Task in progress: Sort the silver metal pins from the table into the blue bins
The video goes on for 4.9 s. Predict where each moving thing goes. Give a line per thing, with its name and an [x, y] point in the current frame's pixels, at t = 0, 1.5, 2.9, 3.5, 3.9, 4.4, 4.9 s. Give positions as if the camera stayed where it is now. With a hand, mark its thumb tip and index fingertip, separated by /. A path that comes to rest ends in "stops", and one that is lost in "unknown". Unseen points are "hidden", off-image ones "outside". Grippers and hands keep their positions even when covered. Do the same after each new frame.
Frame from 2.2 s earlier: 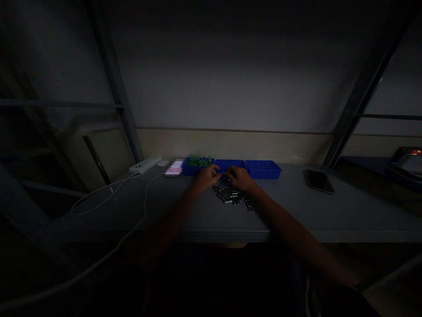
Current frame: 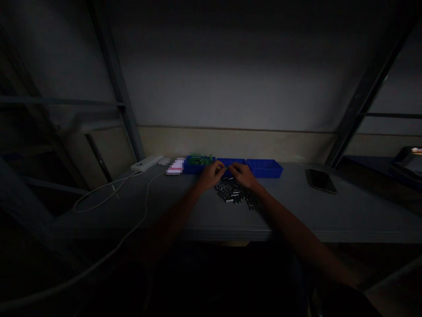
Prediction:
silver metal pin: [227, 168] [225, 167] [225, 167] [226, 164] [235, 163] [244, 166] hidden
left hand: [225, 169]/[224, 168] [224, 165]/[223, 169] [223, 165]/[224, 166] [224, 166]/[225, 163] [224, 172]/[225, 172] [222, 180]/[221, 178] [221, 178]/[221, 179]
right hand: [229, 167]/[229, 172] [227, 170]/[227, 166] [224, 171]/[225, 169] [227, 166]/[226, 169] [233, 164]/[234, 166] [242, 166]/[245, 166] [240, 166]/[241, 167]

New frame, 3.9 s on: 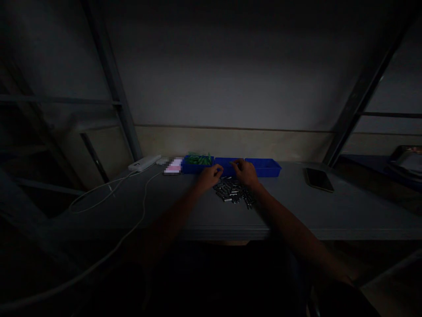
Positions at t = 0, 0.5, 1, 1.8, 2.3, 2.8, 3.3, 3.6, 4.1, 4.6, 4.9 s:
silver metal pin: [233, 163] [242, 165] hidden hidden hidden hidden hidden hidden hidden hidden hidden
silver metal pin: hidden hidden [221, 178] [219, 170] [219, 169] [223, 167] stops
left hand: [222, 172]/[224, 172] [221, 180]/[220, 178] [220, 178]/[220, 179] [219, 169]/[221, 174] [218, 166]/[221, 173] [218, 164]/[221, 165] [223, 167]/[224, 176] [223, 168]/[223, 175] [223, 169]/[223, 175] [224, 170]/[225, 168] [221, 166]/[223, 168]
right hand: [232, 163]/[233, 165] [241, 165]/[243, 165] [239, 166]/[240, 167] [223, 173]/[218, 168] [223, 172]/[218, 169] [227, 166]/[225, 165] [228, 165]/[227, 170] [227, 165]/[226, 170] [227, 165]/[226, 170] [228, 163]/[227, 169] [226, 168]/[224, 165]

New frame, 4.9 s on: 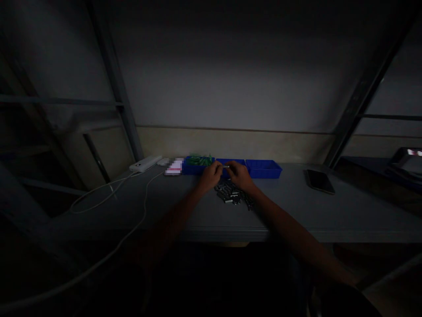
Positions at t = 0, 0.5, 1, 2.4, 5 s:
right hand: [226, 169]/[224, 166] [229, 165]/[227, 170] [229, 169]/[229, 169] [229, 168]/[230, 171] [232, 162]/[229, 167]

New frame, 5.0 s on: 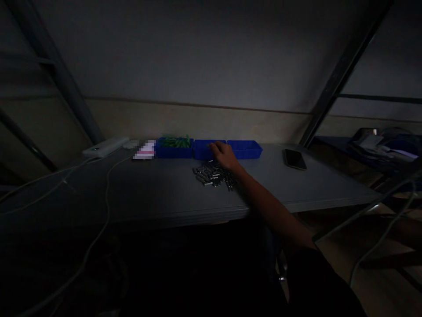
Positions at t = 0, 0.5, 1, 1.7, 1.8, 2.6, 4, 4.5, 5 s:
right hand: [212, 143]/[210, 149] [214, 143]/[212, 150] [213, 145]/[212, 151] [208, 151]/[208, 147] [208, 152]/[208, 148] [208, 149]/[207, 154] [206, 153]/[207, 152] [205, 152]/[206, 152] [207, 156]/[207, 153]

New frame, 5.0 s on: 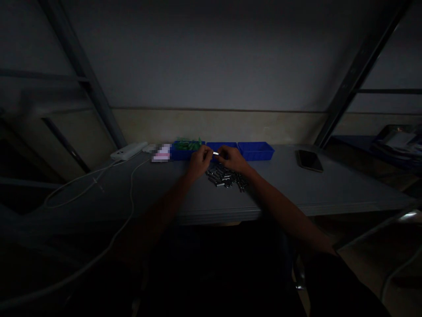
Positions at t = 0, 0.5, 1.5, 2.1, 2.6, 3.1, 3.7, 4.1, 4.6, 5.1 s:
silver metal pin: [216, 153] [234, 149] hidden hidden hidden hidden hidden hidden hidden hidden
left hand: [212, 151]/[212, 153] [208, 163]/[211, 163] [214, 164]/[213, 163] [215, 161]/[214, 162] [211, 157]/[213, 158] [213, 160]/[213, 158] [213, 157]/[213, 156] [213, 160]/[215, 157] stops
right hand: [217, 158]/[217, 156] [231, 150]/[233, 151] [226, 153]/[226, 151] [221, 163]/[216, 155] [216, 161]/[217, 159] [217, 159]/[216, 160] [217, 158]/[216, 157] [218, 156]/[217, 158] stops

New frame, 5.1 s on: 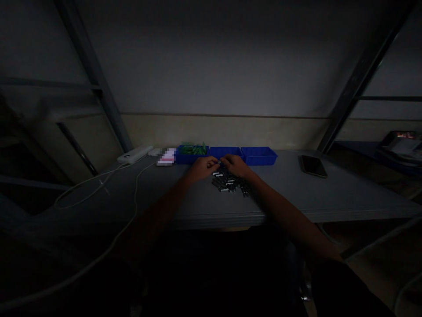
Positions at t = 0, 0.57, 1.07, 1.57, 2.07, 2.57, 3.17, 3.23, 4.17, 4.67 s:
left hand: [219, 166]/[219, 164] [220, 164]/[220, 163] [220, 164]/[221, 162] [217, 159]/[215, 167] [218, 159]/[219, 155] [213, 155]/[213, 159] [216, 158]/[217, 159] [217, 159]/[218, 156] [219, 168]/[219, 165] [219, 161]/[218, 160]

